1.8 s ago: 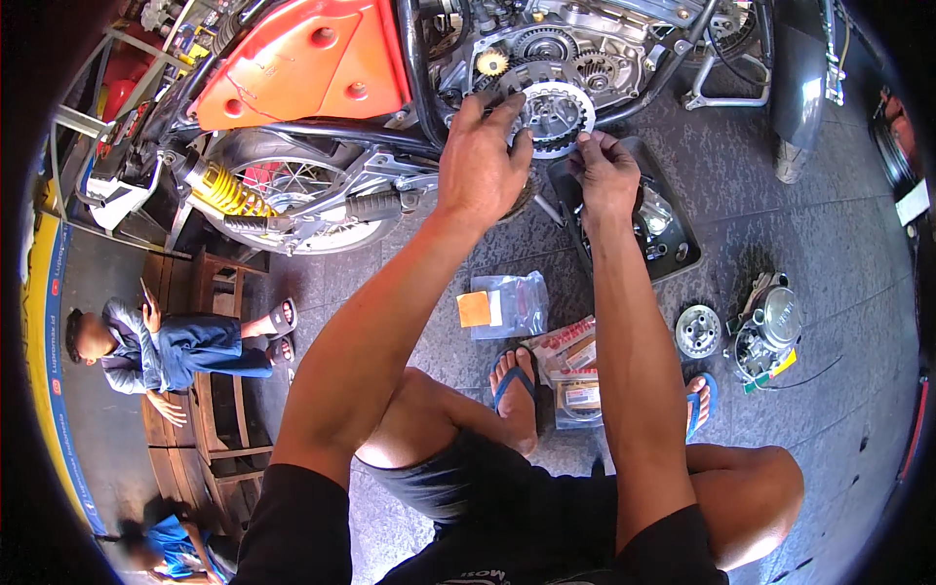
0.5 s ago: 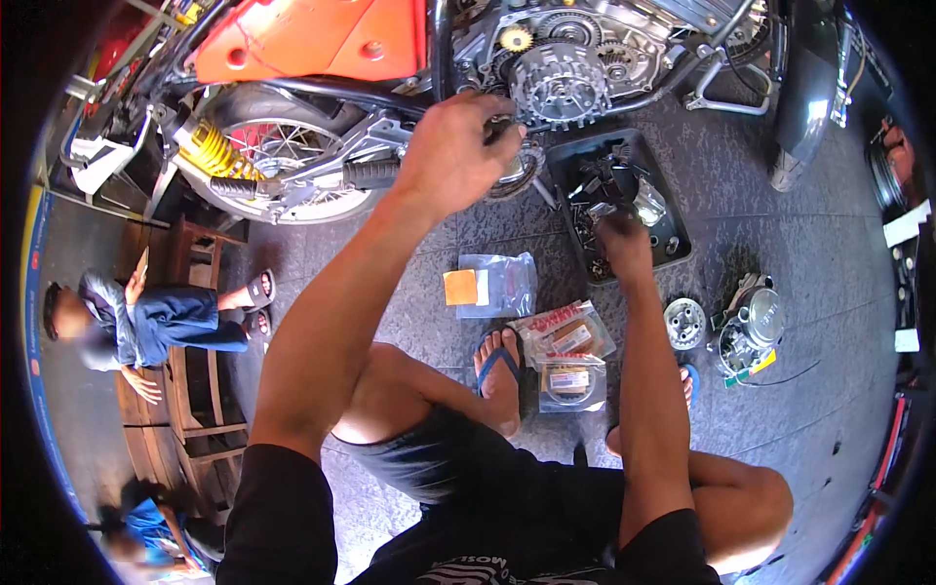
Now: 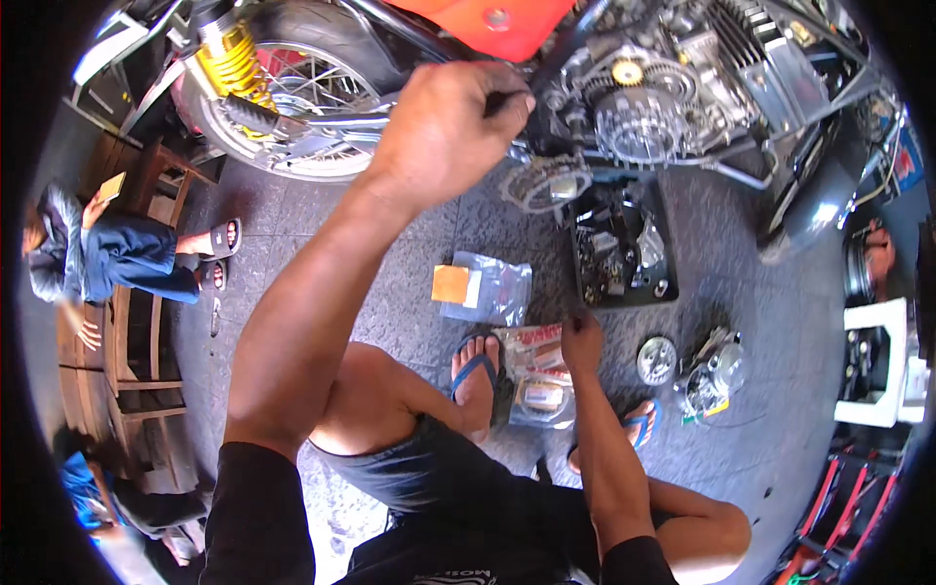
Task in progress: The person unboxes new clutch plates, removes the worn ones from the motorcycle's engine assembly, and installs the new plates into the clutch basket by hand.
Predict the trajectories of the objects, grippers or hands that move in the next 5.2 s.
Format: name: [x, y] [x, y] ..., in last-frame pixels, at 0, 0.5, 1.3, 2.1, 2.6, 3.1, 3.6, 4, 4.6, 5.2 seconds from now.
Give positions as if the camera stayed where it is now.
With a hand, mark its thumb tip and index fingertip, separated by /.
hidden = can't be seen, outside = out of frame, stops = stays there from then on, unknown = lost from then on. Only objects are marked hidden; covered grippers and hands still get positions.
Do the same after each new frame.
friction clutch plate with outer tabs: [546, 184] [543, 182] [552, 206] [601, 189] [620, 179] [649, 164] [651, 166] [649, 170] stops
left hand: [527, 105]/[519, 94] [534, 124]/[530, 112] [541, 152]/[531, 137] [567, 154]/[567, 160] [574, 149]/[581, 154] [587, 131]/[578, 155] [583, 139]/[581, 162] [580, 147]/[584, 161] [570, 148]/[587, 162] [581, 153]/[597, 168]
right hand: [570, 316]/[574, 310] [587, 192]/[595, 189] [588, 209]/[589, 202] [675, 192]/[647, 188] [672, 211]/[661, 184] [680, 191]/[663, 210] [704, 211]/[676, 187] [705, 213]/[677, 188] [707, 203]/[679, 191] [702, 203]/[674, 203]

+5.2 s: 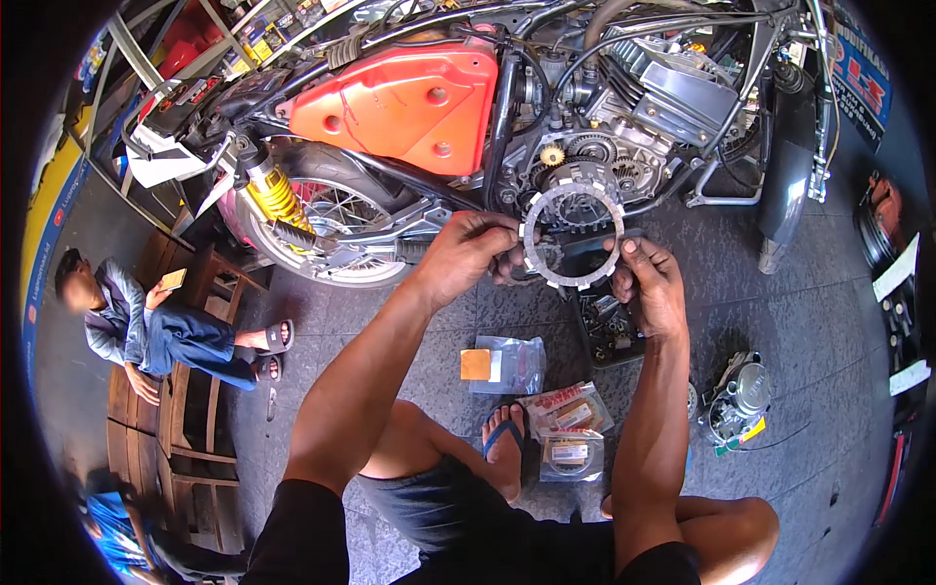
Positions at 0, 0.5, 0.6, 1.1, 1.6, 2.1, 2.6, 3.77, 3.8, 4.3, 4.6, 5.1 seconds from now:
friction clutch plate with outer tabs: [572, 234] [573, 229] [569, 249] [565, 243] [566, 229] [567, 238] [569, 236] [593, 213] [593, 214] [591, 209] [587, 205] [588, 201]
left hand: [513, 235]/[532, 242] [518, 231]/[531, 231] [516, 228]/[532, 222] [517, 230]/[520, 208] [510, 222]/[514, 204] [516, 223]/[522, 204] [514, 233]/[531, 204] [552, 200]/[542, 197] [551, 201]/[541, 199] [547, 202]/[537, 200] [544, 196]/[535, 195] [543, 195]/[536, 190]
right hand: [629, 241]/[608, 249] [629, 243]/[610, 239] [628, 245]/[611, 234] [625, 247]/[615, 232] [624, 253]/[612, 234] [616, 255]/[610, 239] [613, 260]/[612, 247] [598, 241]/[592, 242] [597, 241]/[592, 242] [592, 236]/[588, 238] [587, 233]/[585, 236] [585, 231]/[587, 235]

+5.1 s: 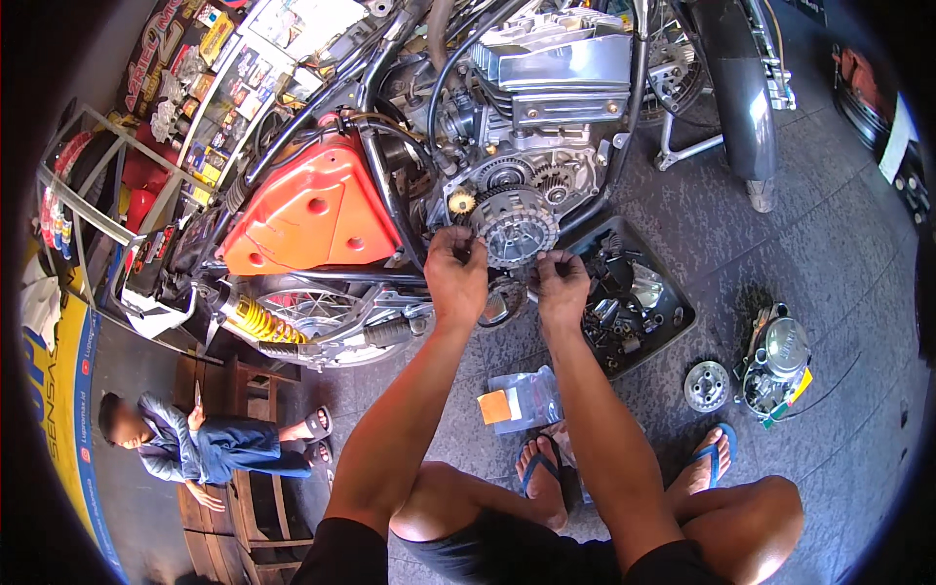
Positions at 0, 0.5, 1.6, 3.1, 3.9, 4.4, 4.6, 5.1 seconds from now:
left hand: [476, 240]/[468, 238] [478, 249]/[467, 238] [506, 257]/[481, 222] [492, 263]/[474, 235] [487, 263]/[467, 231] [467, 268]/[456, 242] [440, 269]/[436, 252] [450, 302]/[454, 295]
right hand: [540, 254]/[545, 257] [549, 259]/[556, 242] [568, 253]/[576, 233] [556, 266]/[564, 240] [548, 268]/[560, 241] [590, 387]/[595, 383] [602, 407]/[604, 400] [561, 333]/[563, 330]

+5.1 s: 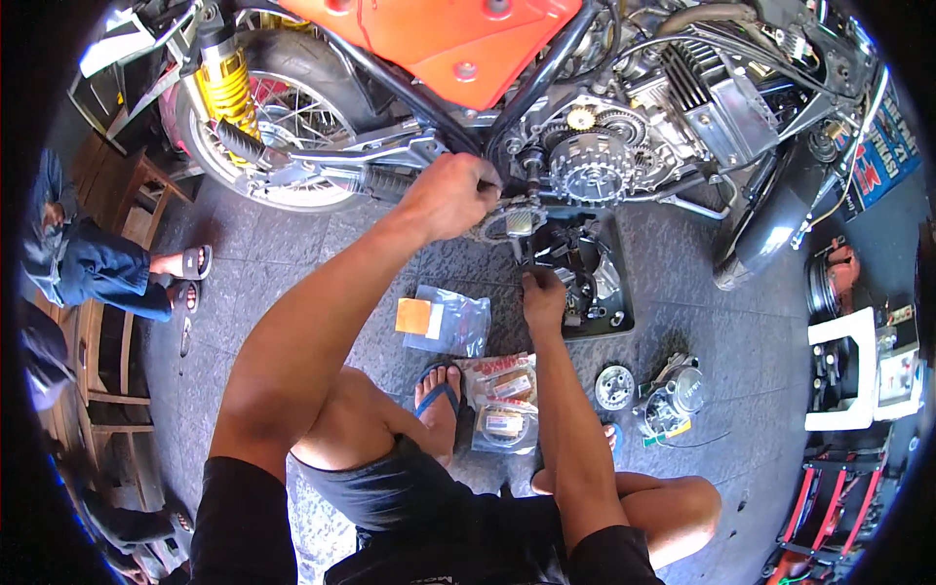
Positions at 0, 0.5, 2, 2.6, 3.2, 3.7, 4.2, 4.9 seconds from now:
clear plastic Yamaha parts bag: [503, 427] [503, 427] [498, 317] [520, 316] [491, 286] [493, 282] [494, 297] [489, 327]
shiny steel clutch plate with inner teeth: [503, 427] [503, 427] [495, 324] [515, 325] [486, 288] [486, 287] [482, 305] [486, 329]
left hand: [489, 193]/[491, 189] [500, 194]/[501, 184] [537, 275]/[523, 273] [567, 285]/[551, 275] [530, 269]/[519, 257] [527, 273]/[519, 256] [526, 278]/[500, 274] [548, 291]/[514, 287]
right hand: [522, 277]/[521, 275] [513, 383]/[514, 364] [543, 291]/[552, 281] [590, 279]/[587, 282] [559, 292]/[561, 291] [557, 306]/[562, 304] [574, 303]/[576, 307] [561, 301]/[574, 295]

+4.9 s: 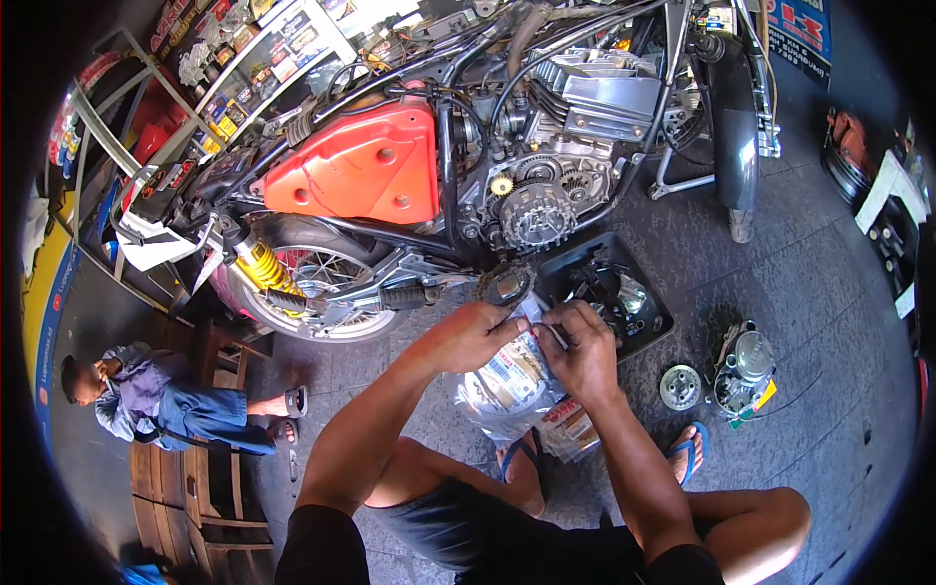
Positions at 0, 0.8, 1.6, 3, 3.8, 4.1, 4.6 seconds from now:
clear plastic Yamaha parts bag: [509, 373] [508, 380] [549, 373] [561, 346] [564, 345] [551, 346] [546, 327]
left hand: [527, 326]/[510, 334] [512, 339]/[495, 344] [554, 319]/[551, 346] [562, 314]/[564, 322] [532, 336]/[533, 325] [548, 322]/[547, 307] [571, 343]/[563, 330]
right hand: [544, 330]/[552, 320] [557, 352]/[562, 353] [566, 334]/[569, 328] [568, 316]/[562, 303] [589, 300]/[586, 281] [574, 316]/[570, 293] [569, 340]/[559, 318]

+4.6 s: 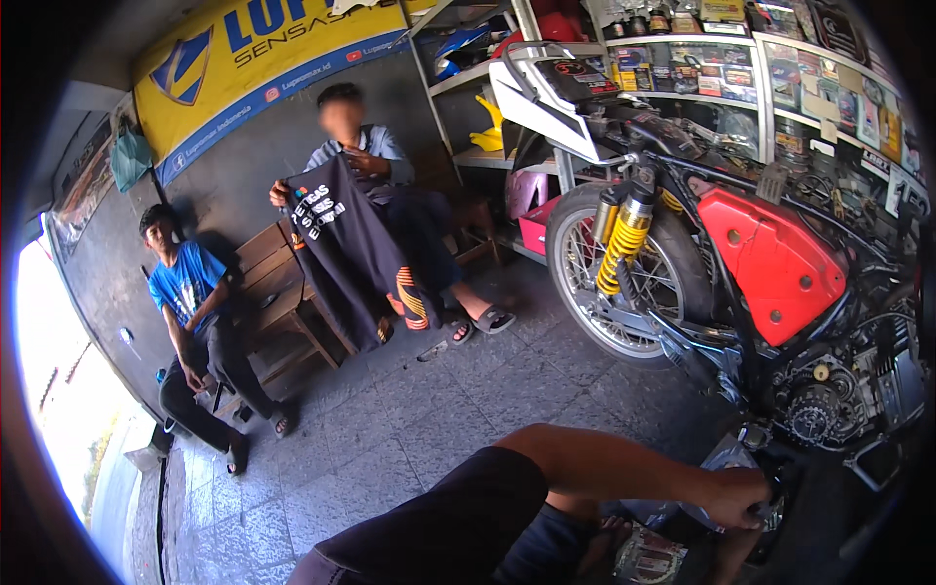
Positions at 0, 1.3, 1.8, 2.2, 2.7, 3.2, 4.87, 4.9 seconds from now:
clear plastic Yamaha parts bag: [746, 490] [734, 506] [719, 510] [728, 506] [732, 504] [726, 500] [691, 491] [691, 491]
shiny steel clutch plate with inner teeth: hidden [728, 508] [710, 512] [726, 505] [756, 497] [754, 500] [790, 429] [791, 429]
left hand: [751, 517]/[754, 503] [751, 473]/[741, 473] [742, 488]/[733, 491] [739, 479]/[733, 479] [745, 470]/[747, 473] [741, 472]/[738, 477] [786, 405]/[778, 410] [787, 403]/[779, 409]
right hand: [744, 511]/[751, 490] [741, 511]/[751, 501] [736, 514]/[749, 502] [735, 520]/[741, 508] [780, 503]/[770, 500] [785, 509]/[777, 505] [800, 450]/[797, 446] [801, 449]/[798, 444]

